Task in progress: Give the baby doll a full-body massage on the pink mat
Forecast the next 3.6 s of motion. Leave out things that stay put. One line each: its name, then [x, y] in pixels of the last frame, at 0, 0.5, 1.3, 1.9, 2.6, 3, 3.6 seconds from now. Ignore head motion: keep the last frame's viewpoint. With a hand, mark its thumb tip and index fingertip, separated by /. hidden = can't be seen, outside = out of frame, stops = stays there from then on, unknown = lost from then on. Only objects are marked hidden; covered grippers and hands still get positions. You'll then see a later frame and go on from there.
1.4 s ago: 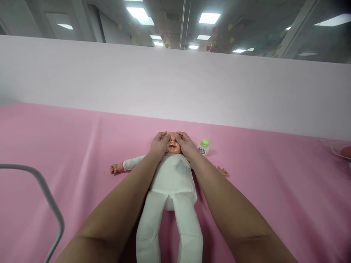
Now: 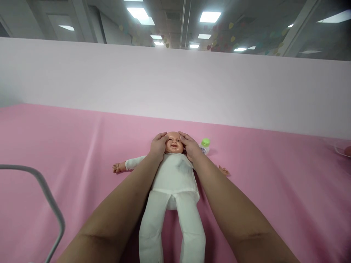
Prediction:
baby doll with white cloth body: [174, 183] [173, 182] [173, 182] [173, 181] [172, 176] stops
left hand: [169, 136]/[167, 134] [173, 139]/[167, 133] [168, 136]/[166, 133] [175, 148]/[169, 132] [173, 144]/[165, 133] unknown
right hand: [179, 136]/[178, 132] [176, 139]/[178, 131] [179, 138]/[178, 131] [175, 146]/[182, 131] [174, 145]/[181, 131] [178, 142]/[180, 131] [173, 145]/[179, 130]

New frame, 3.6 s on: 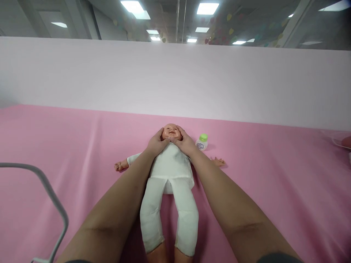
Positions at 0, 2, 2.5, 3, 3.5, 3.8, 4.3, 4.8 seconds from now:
left hand: [172, 138]/[163, 128] [167, 134]/[164, 128] [171, 138]/[162, 128] [170, 138]/[162, 128] [164, 132]/[163, 128] [170, 136]/[162, 129] [170, 138]/[162, 128] [165, 132]/[162, 128]
right hand: [170, 139]/[177, 125] [176, 134]/[176, 126] [171, 137]/[177, 126] [172, 138]/[177, 126] [178, 132]/[176, 127] [173, 136]/[176, 126] [172, 138]/[177, 126] [178, 131]/[177, 126]

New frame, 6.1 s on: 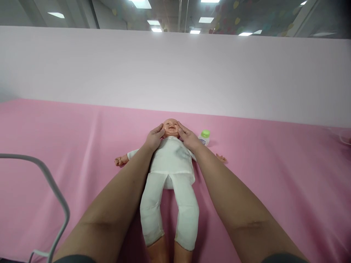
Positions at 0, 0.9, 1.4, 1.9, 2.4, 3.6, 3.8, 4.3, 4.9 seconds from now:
right hand: [178, 128]/[177, 122] [176, 131]/[177, 122] [180, 128]/[177, 124] [201, 124]/[196, 118] [208, 137]/[202, 123] [150, 177]/[154, 147] [147, 185]/[150, 151] [139, 198]/[145, 153] [137, 209]/[144, 160]

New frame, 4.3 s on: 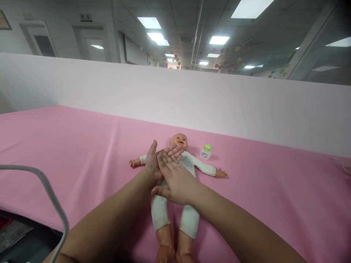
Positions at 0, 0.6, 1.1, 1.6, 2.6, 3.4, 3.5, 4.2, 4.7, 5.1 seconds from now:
left hand: [157, 140]/[178, 143] [150, 138]/[170, 142] [157, 141]/[178, 146] [146, 136]/[165, 138] [164, 143]/[172, 144] [176, 157]/[175, 150] [176, 158]/[175, 150] [178, 205]/[186, 174] [175, 159]/[174, 150] [170, 156]/[171, 150]
right hand: [150, 190]/[156, 157] [148, 197]/[155, 162] [156, 180]/[162, 153] [147, 199]/[153, 162] [171, 185]/[168, 169] [179, 170]/[179, 155] [183, 167]/[183, 153] [184, 165]/[184, 153] [184, 165]/[184, 153] [181, 172]/[176, 166]

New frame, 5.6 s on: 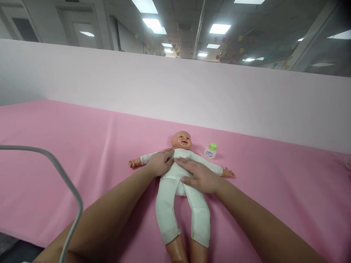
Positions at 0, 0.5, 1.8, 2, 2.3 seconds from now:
right hand: [180, 181]/[174, 161] [189, 164]/[188, 156] [190, 167]/[189, 155] [189, 196]/[180, 169] [185, 204]/[175, 172]

